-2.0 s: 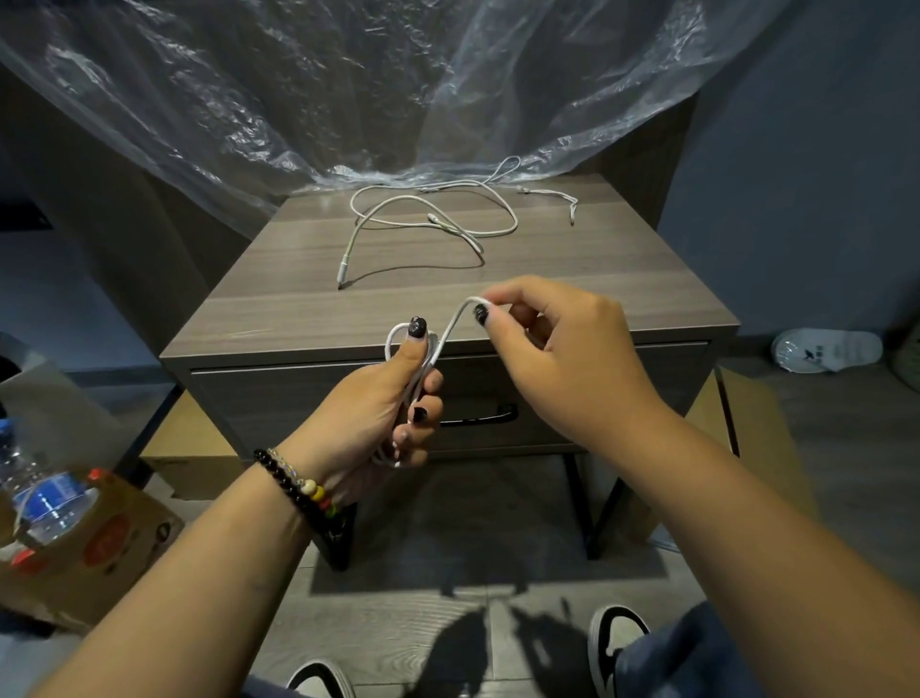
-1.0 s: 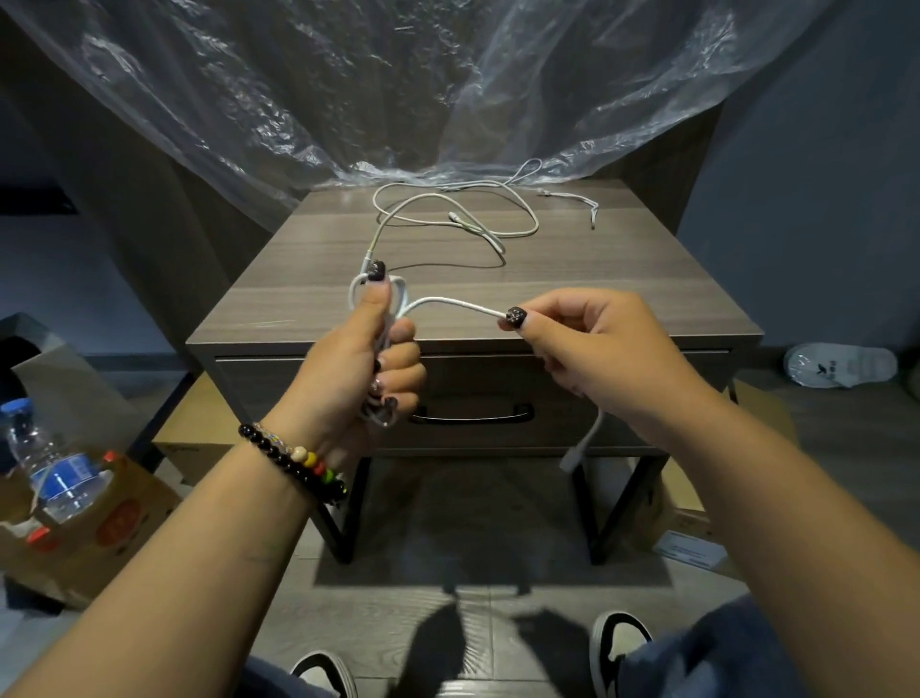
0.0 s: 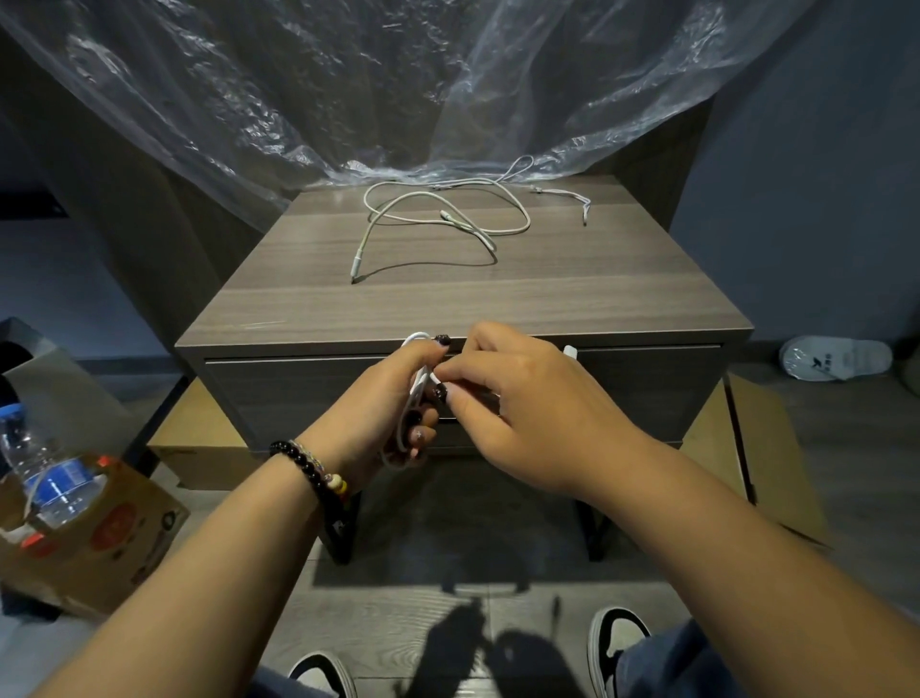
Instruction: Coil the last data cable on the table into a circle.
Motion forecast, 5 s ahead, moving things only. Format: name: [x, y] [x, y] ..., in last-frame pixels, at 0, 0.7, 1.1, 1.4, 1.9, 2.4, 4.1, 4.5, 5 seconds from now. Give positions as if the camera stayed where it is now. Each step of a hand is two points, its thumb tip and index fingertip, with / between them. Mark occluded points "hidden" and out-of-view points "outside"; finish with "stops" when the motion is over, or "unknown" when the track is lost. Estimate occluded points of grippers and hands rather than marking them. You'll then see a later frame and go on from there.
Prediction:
white data cable: [417, 389] [376, 360] [360, 349] [327, 339] [353, 351] [391, 376] [453, 400] [471, 366] [420, 340]
left hand: [451, 344]/[453, 375] [366, 289]/[397, 329] [343, 288]/[376, 317] [323, 280]/[346, 311] [370, 285]/[377, 326] [430, 323]/[464, 366] [444, 319]/[513, 398] [430, 309]/[499, 408] [392, 316]/[395, 336]
right hand: [446, 383]/[432, 378] [434, 404]/[406, 380] [434, 396]/[424, 404] [444, 385]/[430, 386] [441, 397]/[443, 372] [441, 405]/[437, 335] [457, 406]/[446, 379] [481, 373]/[474, 347] [432, 357]/[424, 314]

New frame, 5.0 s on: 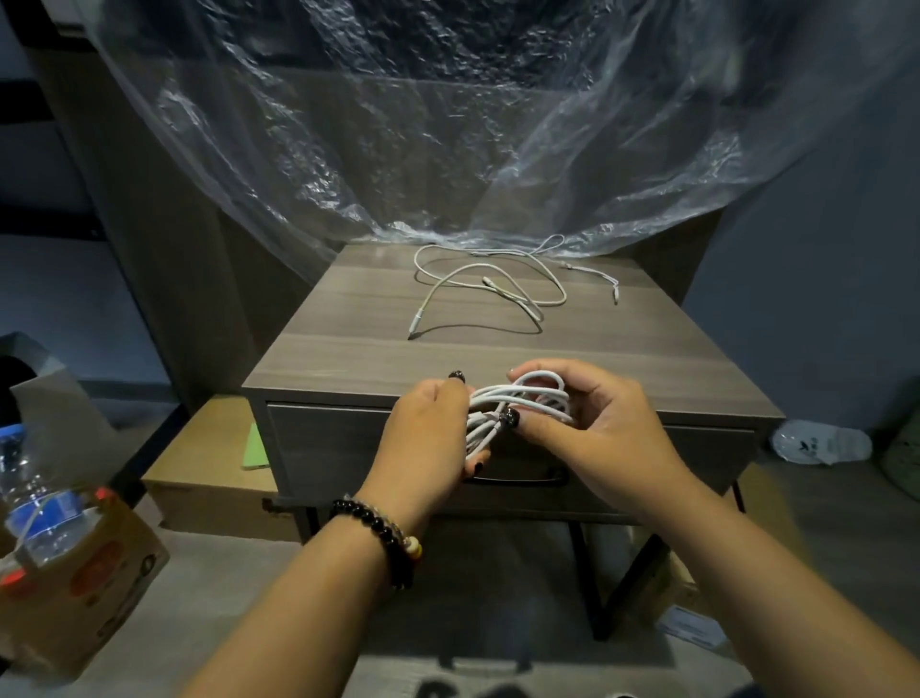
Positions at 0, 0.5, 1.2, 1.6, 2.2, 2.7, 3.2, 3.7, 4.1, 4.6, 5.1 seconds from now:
white data cable: [500, 406] [411, 352] [423, 324] [429, 333] [422, 347] [475, 385] [528, 413] [590, 476] [598, 494] [523, 395] [515, 385]
short white tie cord: [599, 273] [599, 273] [595, 274] [599, 289] [592, 338] [638, 359] [578, 468] [557, 471] [548, 471] [462, 382] [460, 382]
left hand: [472, 380]/[478, 400] [364, 339]/[402, 362] [379, 324]/[422, 334] [384, 327]/[425, 345] [378, 343]/[419, 362] [436, 370]/[467, 390] [509, 372]/[517, 442] [576, 408]/[530, 499] [642, 489]/[581, 511] [510, 365]/[502, 438] [489, 351]/[510, 424]
right hand: [511, 423]/[507, 382] [579, 267]/[582, 254] [594, 276]/[624, 274] [603, 288]/[594, 281] [624, 351]/[606, 320] [605, 336]/[621, 321] [612, 455]/[596, 433] [584, 430]/[587, 414] [587, 428]/[583, 412] [578, 407]/[592, 404] [559, 417]/[549, 427]

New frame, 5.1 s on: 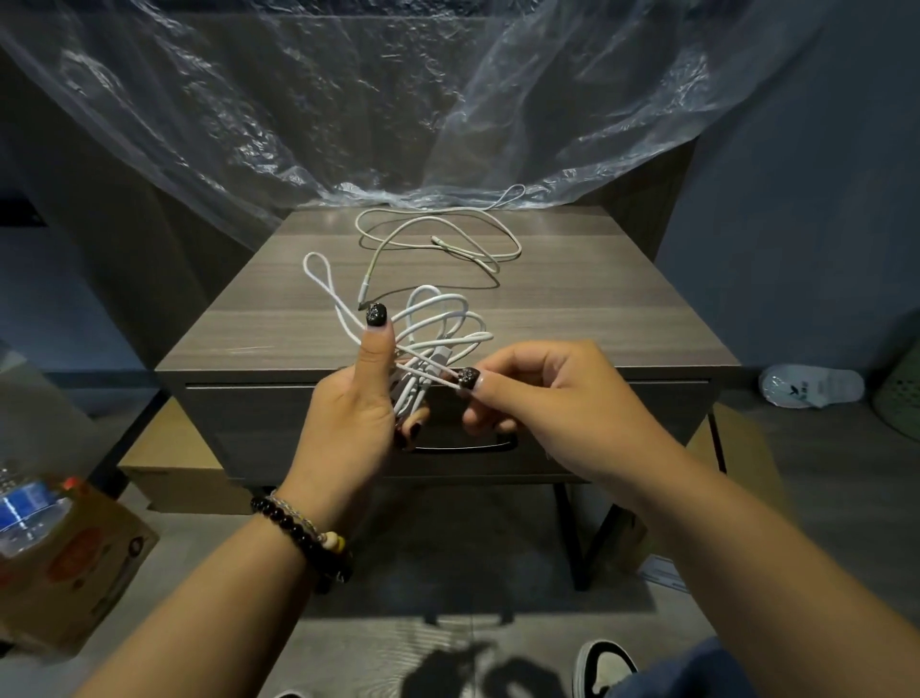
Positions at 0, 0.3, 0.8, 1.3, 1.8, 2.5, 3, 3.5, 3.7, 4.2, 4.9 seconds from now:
white data cable: [428, 350] [417, 343] [469, 365] [509, 436] [479, 454] [496, 463] [489, 452] [484, 454] stops
short white tie cord: [395, 350] [404, 350] [396, 355] [457, 396] [453, 417] [493, 426] [489, 420] [478, 418] [477, 421] [471, 420] [469, 417]
left hand: [384, 314]/[434, 391] [368, 311]/[418, 364] [431, 321]/[457, 407] [486, 403]/[454, 471] [474, 448]/[457, 470] [509, 479]/[445, 478] [504, 468]/[444, 483] [489, 444]/[455, 484] [481, 450]/[430, 485] [475, 450]/[419, 481] [482, 443]/[446, 470]
right hand: [473, 381]/[460, 392] [484, 386]/[476, 401] [507, 367]/[511, 371] [474, 419]/[483, 413] [477, 425]/[454, 435] [493, 381]/[481, 401] [493, 367]/[482, 381] [476, 399]/[457, 391] [475, 392]/[459, 384] [479, 404]/[482, 371] [483, 399]/[475, 391]

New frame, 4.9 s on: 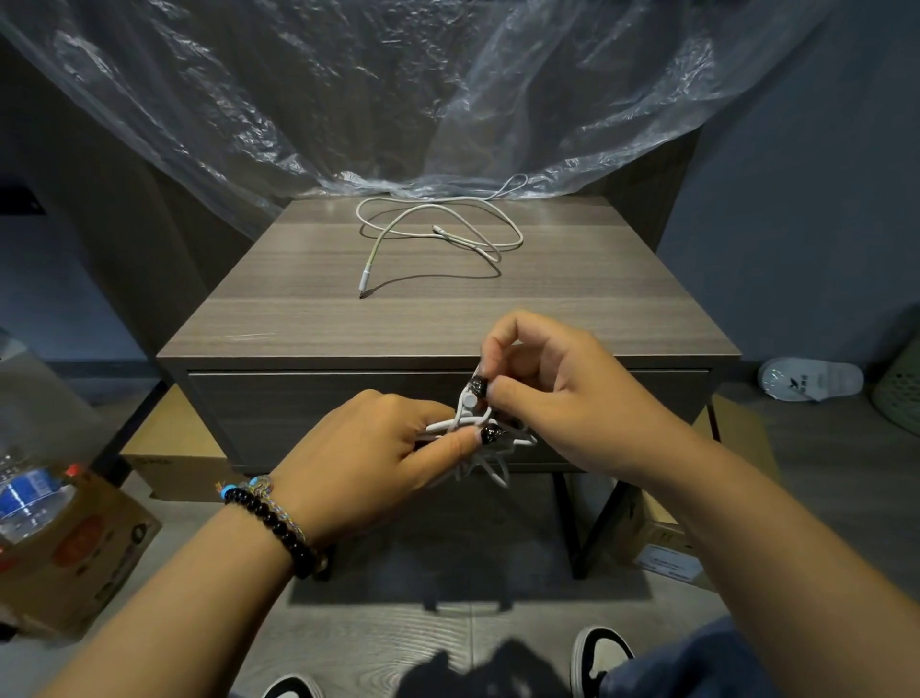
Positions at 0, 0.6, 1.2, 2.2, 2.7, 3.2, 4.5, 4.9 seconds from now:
white data cable: [482, 436] [471, 445] [469, 432] [547, 435] [413, 321] [409, 343] [481, 389] [484, 403]
short white tie cord: [470, 403] [458, 413] [455, 389] [525, 396] [461, 352] [450, 356] [506, 393] [509, 406]
left hand: [482, 428]/[446, 456] [469, 434]/[452, 442] [482, 406]/[419, 456] [508, 454]/[514, 442] [463, 355]/[437, 378] [401, 331]/[436, 349] [474, 400]/[511, 390] [480, 408]/[511, 410]
right hand: [484, 385]/[476, 377] [473, 406]/[452, 396] [482, 356]/[468, 337] [541, 337]/[534, 342] [525, 337]/[542, 383] [514, 334]/[506, 367] [513, 395]/[506, 394] [513, 401]/[507, 399]

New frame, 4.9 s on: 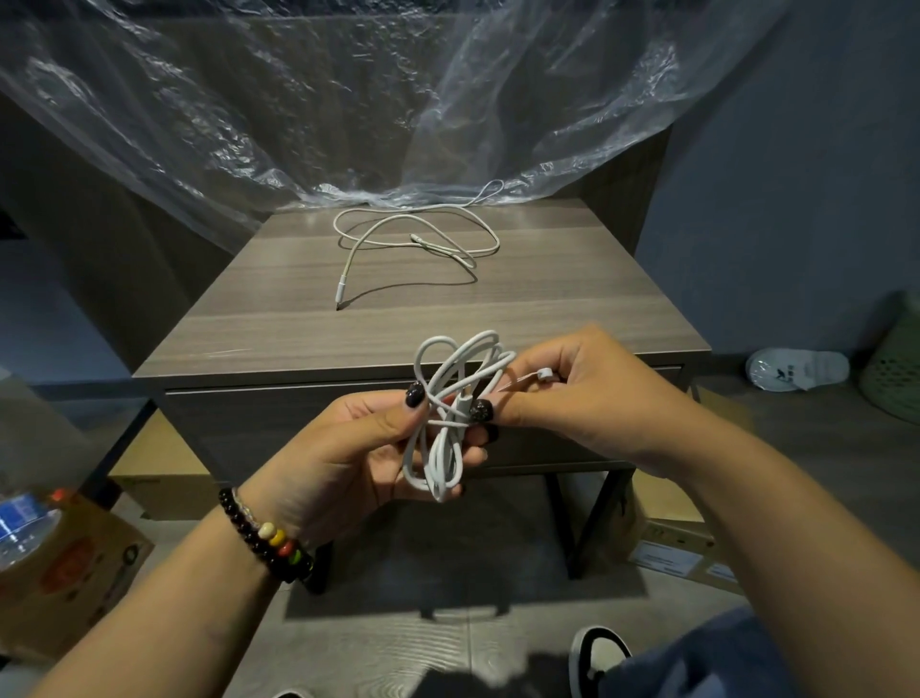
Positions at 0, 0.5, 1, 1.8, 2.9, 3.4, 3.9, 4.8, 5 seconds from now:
white data cable: [450, 410] [447, 409] [431, 372] [402, 391] [485, 434] [481, 419] [465, 424] [457, 387] [452, 392]
short white tie cord: [477, 412] [470, 412] [460, 380] [472, 387] [488, 420] [484, 408] [465, 411] [465, 393] [461, 394]
left hand: [438, 416]/[478, 415] [455, 424]/[470, 426] [429, 367]/[441, 383] [429, 383]/[436, 371] [472, 471]/[457, 399] [471, 440]/[454, 377] [436, 418]/[427, 409] [458, 422]/[421, 349] [467, 416]/[415, 353]
right hand: [481, 406]/[475, 405] [465, 409]/[468, 417] [470, 379]/[468, 402] [468, 408]/[441, 373] [470, 382]/[479, 373] [477, 377]/[486, 370] [464, 383]/[466, 376] [469, 376]/[474, 372] [462, 377]/[464, 375]

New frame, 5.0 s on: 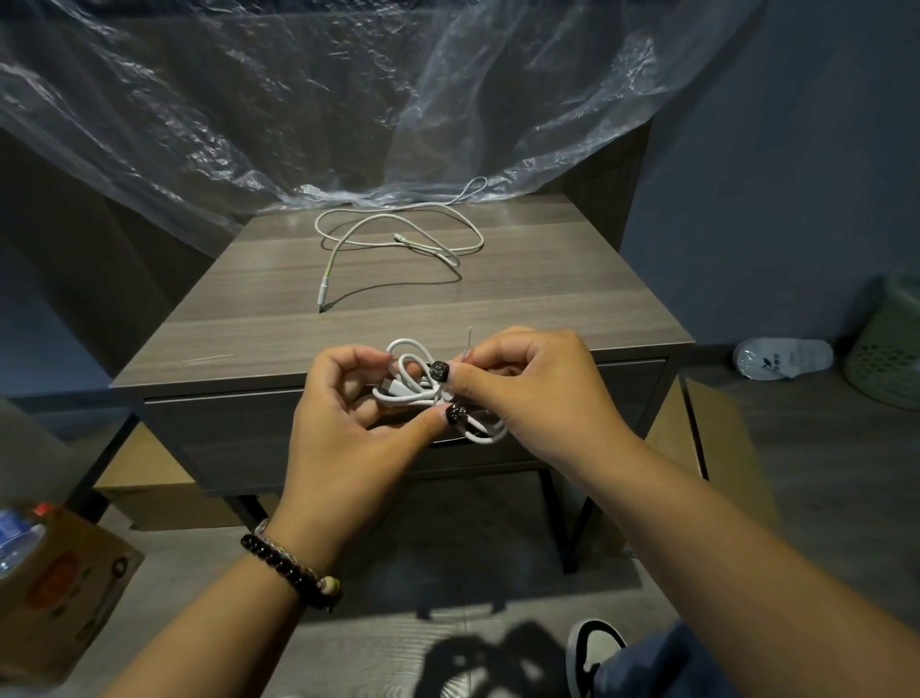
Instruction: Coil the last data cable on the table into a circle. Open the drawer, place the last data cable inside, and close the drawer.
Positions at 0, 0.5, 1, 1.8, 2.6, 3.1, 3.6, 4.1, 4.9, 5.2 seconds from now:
white data cable: [436, 393] [442, 392] [452, 392] [467, 426] [496, 372] [482, 371] [487, 453] [461, 502] [361, 496] [366, 483]
short white tie cord: [444, 394] [448, 393] [455, 391] [461, 430] [487, 373] [473, 375] [479, 454] [448, 505] hidden hidden
wooden drawer with black handle: [414, 433] [414, 433] [414, 433] [414, 433] [418, 427] [416, 536] [416, 633] stops
left hand: [451, 417]/[397, 354] [442, 421]/[397, 357] [450, 429]/[401, 360] [456, 444]/[413, 366] [440, 466]/[431, 430] [463, 523]/[430, 518] [365, 516]/[325, 437] [352, 567]/[237, 432] [279, 549]/[201, 439] [288, 550]/[233, 446]
right hand: [446, 377]/[447, 375] [450, 378]/[453, 372] [459, 379]/[464, 371] [477, 429]/[461, 418] [500, 372]/[498, 360] [489, 376]/[481, 360] [495, 456]/[483, 464] [453, 502]/[466, 501] [346, 470]/[360, 471] [350, 459]/[368, 460]

